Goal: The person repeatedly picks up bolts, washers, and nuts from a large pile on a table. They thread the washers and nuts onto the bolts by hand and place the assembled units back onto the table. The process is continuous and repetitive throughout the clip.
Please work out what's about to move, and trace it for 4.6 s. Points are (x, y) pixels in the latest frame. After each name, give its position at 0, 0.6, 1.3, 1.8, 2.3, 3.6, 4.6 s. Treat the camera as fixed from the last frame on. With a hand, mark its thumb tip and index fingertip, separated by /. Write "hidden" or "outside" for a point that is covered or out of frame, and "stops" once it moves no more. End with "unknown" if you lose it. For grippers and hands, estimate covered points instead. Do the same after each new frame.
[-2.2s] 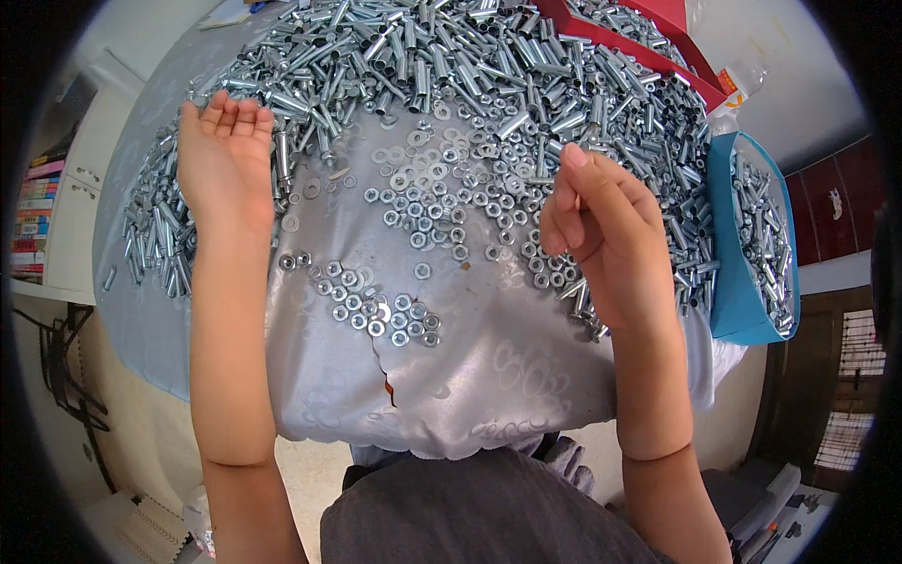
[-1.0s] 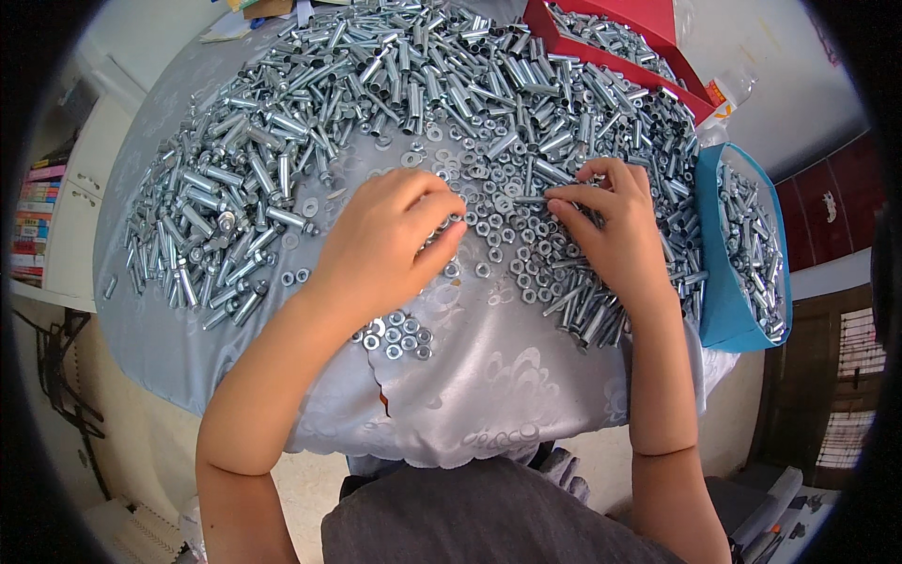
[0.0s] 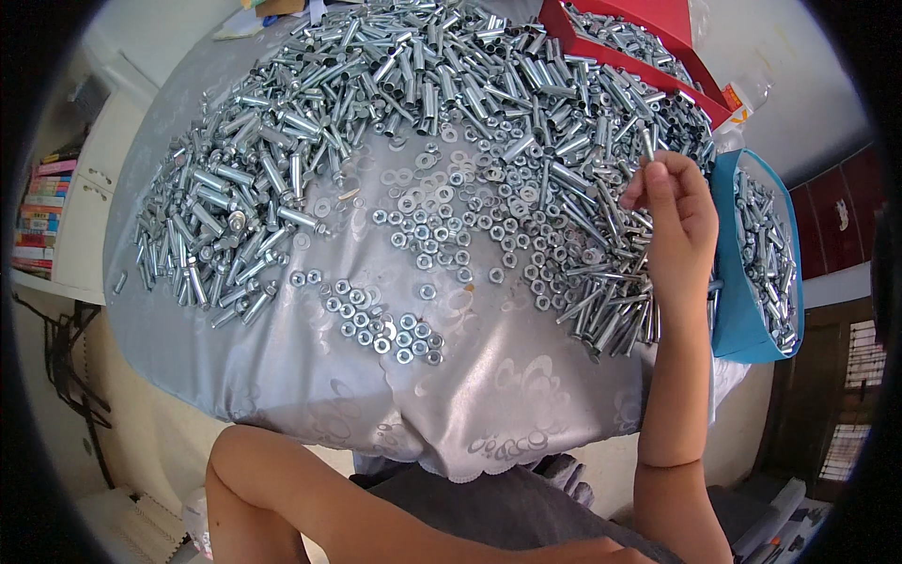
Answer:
steel bolt: (648, 147) (637, 160) (547, 242) (548, 244) (481, 220) (464, 212) (503, 225)
metal sleeve: hidden hidden (486, 237) (491, 249) (477, 220) (468, 210) (514, 224)
left hand: outside (504, 147)/(499, 114) (489, 250)/(479, 203) (488, 266)/(485, 217) (495, 245)/(485, 173) (436, 179)/(453, 170) (472, 217)/(483, 219)
right hand: (651, 168)/(639, 162) (636, 178)/(614, 164) (550, 252)/(542, 232) (552, 257)/(547, 236) (548, 273)/(552, 218) (510, 265)/(516, 249) (538, 241)/(546, 228)

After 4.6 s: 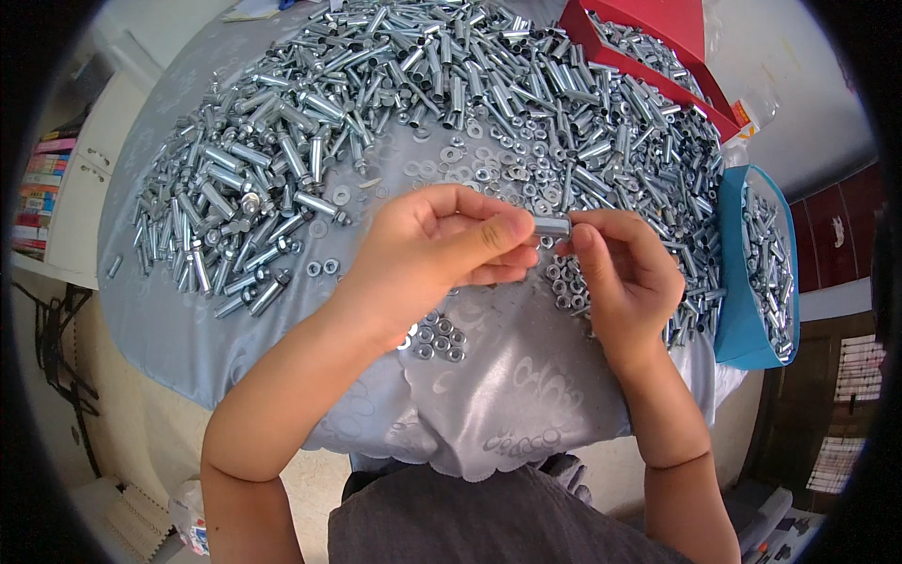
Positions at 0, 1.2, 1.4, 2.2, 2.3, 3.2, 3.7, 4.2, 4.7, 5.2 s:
steel bolt: (547, 226) (448, 178) (449, 179) (424, 160) (418, 151) (401, 144) (460, 211) (496, 245) (491, 245) (482, 234)
metal sleeve: (550, 226) (448, 178) (449, 179) (424, 160) (418, 151) (399, 144) (456, 212) (494, 245) (491, 245) (480, 234)
steel washer: hidden hidden hidden hidden hidden hidden (513, 211) (519, 246) (509, 244) (496, 233)
left hand: (514, 215)/(518, 218) (428, 136)/(423, 206) (429, 137)/(422, 210) (410, 123)/(407, 184) (402, 116)/(393, 177) (384, 108)/(366, 180) (451, 163)/(431, 238) (488, 199)/(455, 273) (488, 209)/(468, 274) (470, 187)/(459, 253)
right hand: (569, 243)/(578, 231) (441, 335)/(431, 303) (433, 336)/(427, 308) (554, 221)/(561, 187) (577, 199)/(575, 170) (545, 204)/(545, 184) (531, 218)/(530, 205) (530, 253)/(535, 245) (525, 260)/(526, 235) (522, 286)/(518, 252)

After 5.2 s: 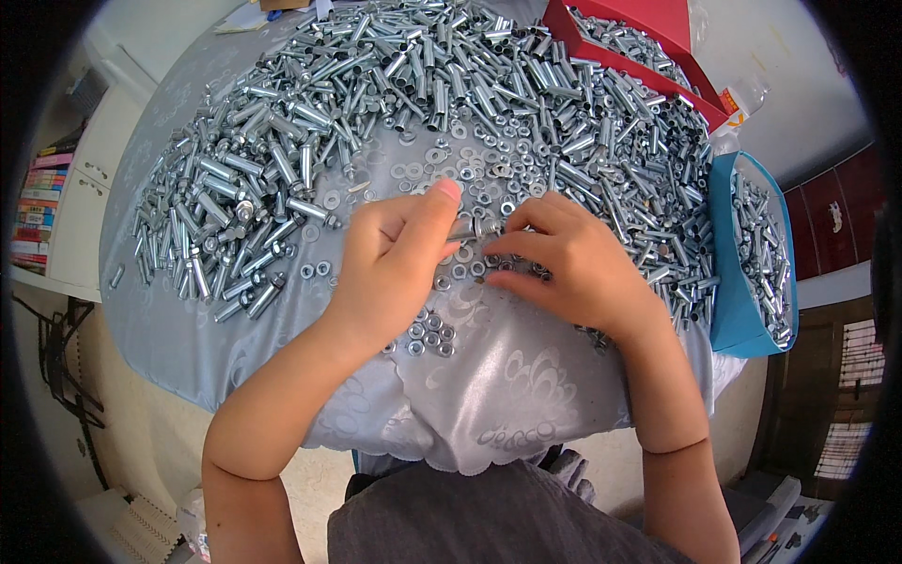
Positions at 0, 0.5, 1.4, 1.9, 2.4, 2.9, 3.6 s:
steel bolt: (462, 230) (469, 236) (486, 265) (484, 253) (488, 261) (491, 267) (481, 269)
metal sleeve: (461, 230) (468, 236) (486, 265) (483, 253) (486, 261) (491, 267) (481, 269)
steel washer: (476, 228) (483, 235) (501, 266) (498, 255) (498, 261) (504, 268) (497, 276)
hex nut: (492, 262) (511, 233) (512, 268) (507, 255) (507, 262) (513, 271) (504, 278)
left hand: (448, 185)/(441, 250) (461, 189)/(439, 268) (477, 221)/(443, 276) (472, 219)/(439, 275) (479, 223)/(441, 278) (485, 230)/(449, 282) (484, 231)/(478, 264)
right hand: (509, 280)/(502, 246) (515, 251)/(519, 215) (506, 281)/(506, 236) (505, 288)/(517, 250) (506, 286)/(518, 255) (502, 286)/(520, 271) (499, 302)/(514, 273)

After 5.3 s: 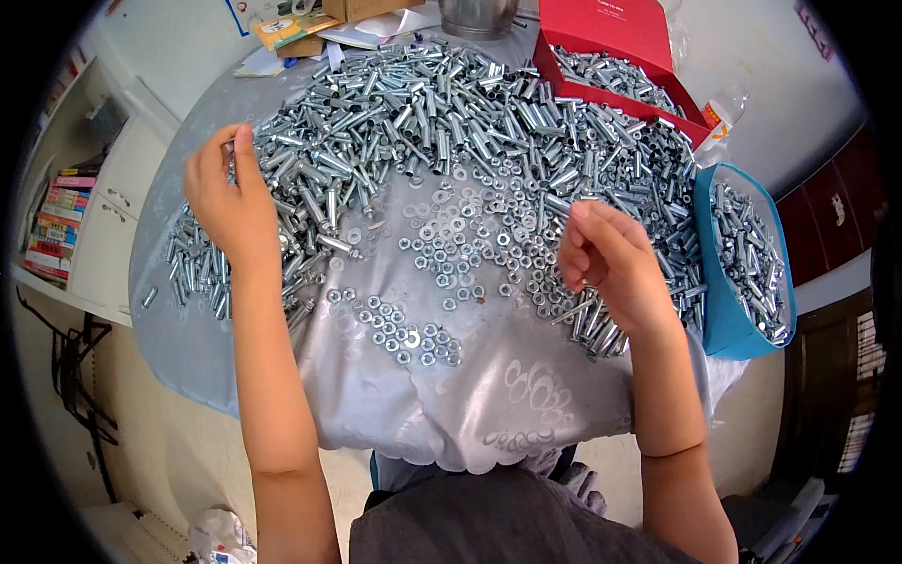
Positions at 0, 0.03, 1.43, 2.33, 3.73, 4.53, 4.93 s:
metal sleeve: hidden hidden (559, 207) (567, 209) (555, 239) (499, 294) (498, 309)
steel bolt: hidden hidden hidden hidden hidden (465, 298) (487, 312)
left hand: (250, 135)/(246, 129) (247, 136)/(243, 128) (465, 273)/(460, 260) (477, 277)/(477, 256) (474, 234)/(484, 229) (471, 245)/(484, 262) (492, 261)/(503, 270)
right hand: (586, 201)/(586, 244) (591, 201)/(592, 241) (565, 230)/(571, 199) (559, 220)/(568, 203) (546, 244)/(534, 234) (497, 311)/(497, 287) (478, 329)/(480, 304)

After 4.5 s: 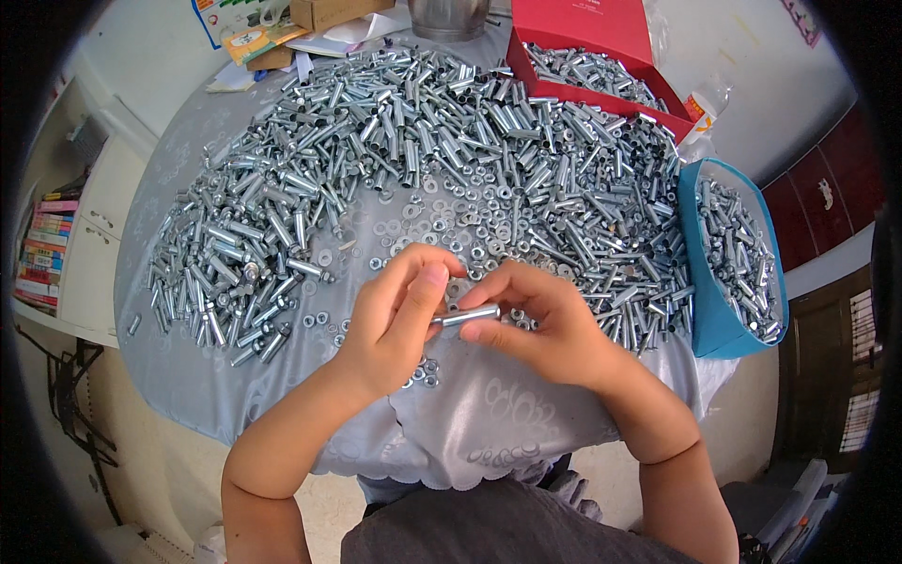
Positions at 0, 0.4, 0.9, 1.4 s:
metal sleeve: (472, 314) (472, 331) (438, 294) (347, 227)
steel bolt: (437, 321) (461, 334) (422, 297) (342, 232)
left hand: (439, 267)/(456, 281) (462, 283)/(477, 288) (472, 289)/(470, 294) (375, 199)/(386, 214)
right hand: (472, 333)/(470, 308) (453, 352)/(453, 327) (485, 305)/(487, 286) (431, 372)/(420, 358)

